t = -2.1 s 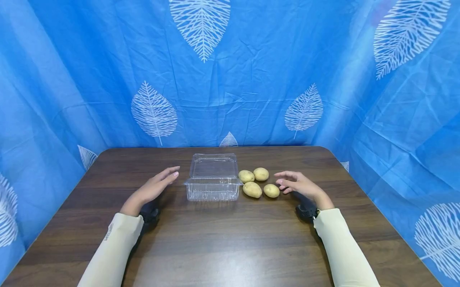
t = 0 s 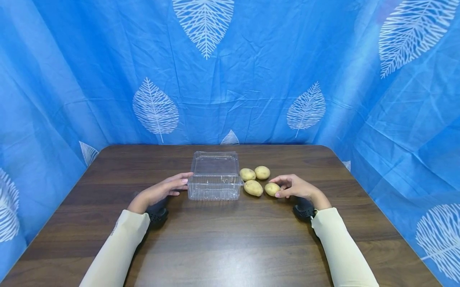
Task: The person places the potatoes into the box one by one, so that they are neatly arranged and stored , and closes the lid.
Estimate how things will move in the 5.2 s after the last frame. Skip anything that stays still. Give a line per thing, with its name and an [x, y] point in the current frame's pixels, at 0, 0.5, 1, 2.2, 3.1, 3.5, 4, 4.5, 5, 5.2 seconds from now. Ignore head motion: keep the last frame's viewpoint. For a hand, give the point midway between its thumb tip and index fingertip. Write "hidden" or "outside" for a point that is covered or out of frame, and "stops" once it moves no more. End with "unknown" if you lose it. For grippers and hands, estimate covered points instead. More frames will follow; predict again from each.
small yellow potato: [272, 189] [272, 188] [273, 185] [270, 177] [264, 172] [259, 171] [254, 171] [249, 172] [245, 172] [243, 172]
right hand: [275, 190] [275, 190] [275, 187] [272, 179] [265, 174] [261, 172] [256, 172] [251, 173] [246, 173] [244, 174]

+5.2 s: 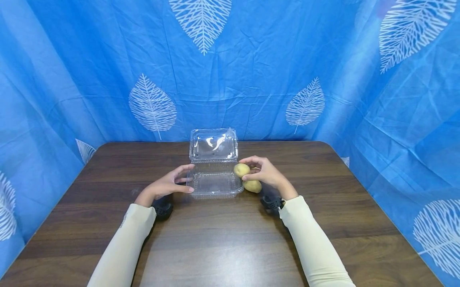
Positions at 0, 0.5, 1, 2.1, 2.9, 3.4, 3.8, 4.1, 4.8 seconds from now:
small yellow potato: [242, 170] [236, 171] [231, 171] [219, 172] [211, 175] [206, 180] [203, 183] [200, 185] [200, 186]
right hand: [243, 171] [237, 172] [232, 171] [219, 173] [212, 176] [206, 181] [204, 184] [201, 187] [201, 188]

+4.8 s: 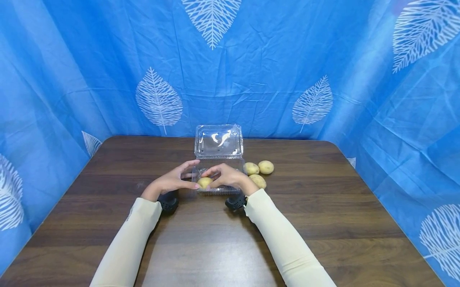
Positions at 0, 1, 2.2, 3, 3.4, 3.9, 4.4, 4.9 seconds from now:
right hand: [206, 184] [207, 180] [219, 168] [232, 164] [239, 162] [250, 157] [260, 156] [266, 157]

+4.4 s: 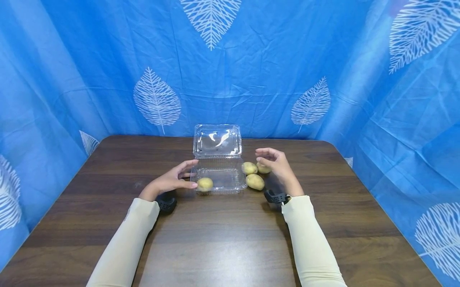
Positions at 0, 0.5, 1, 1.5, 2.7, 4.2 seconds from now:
right hand: [259, 156] [264, 156] [267, 158] [267, 161] [266, 165] [264, 158]

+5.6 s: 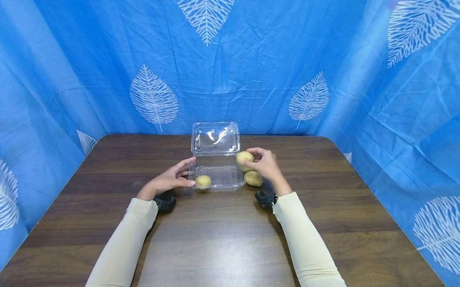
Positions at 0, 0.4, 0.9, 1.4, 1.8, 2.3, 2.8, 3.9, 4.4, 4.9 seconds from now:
clear plastic clamshell box: [216, 160] [216, 160] [215, 160] [215, 159] [214, 159] [211, 155] [213, 152] stops
small yellow potato: [245, 159] [240, 159] [235, 159] [230, 159] [227, 160] [221, 160] [216, 160] [209, 163] [207, 167] [204, 168]
right hand: [246, 158] [241, 159] [236, 159] [230, 159] [227, 159] [220, 159] [217, 160] [209, 164] [207, 166] [205, 168]

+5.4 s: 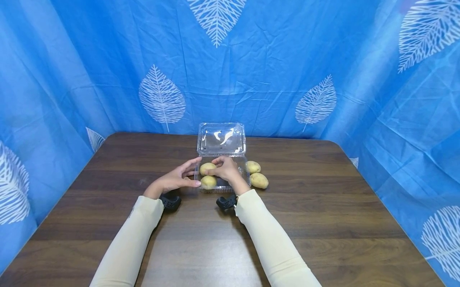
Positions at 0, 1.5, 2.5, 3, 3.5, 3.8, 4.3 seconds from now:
right hand: [209, 168] [213, 166] [226, 164] [233, 161] [241, 157] [246, 155] [253, 154]

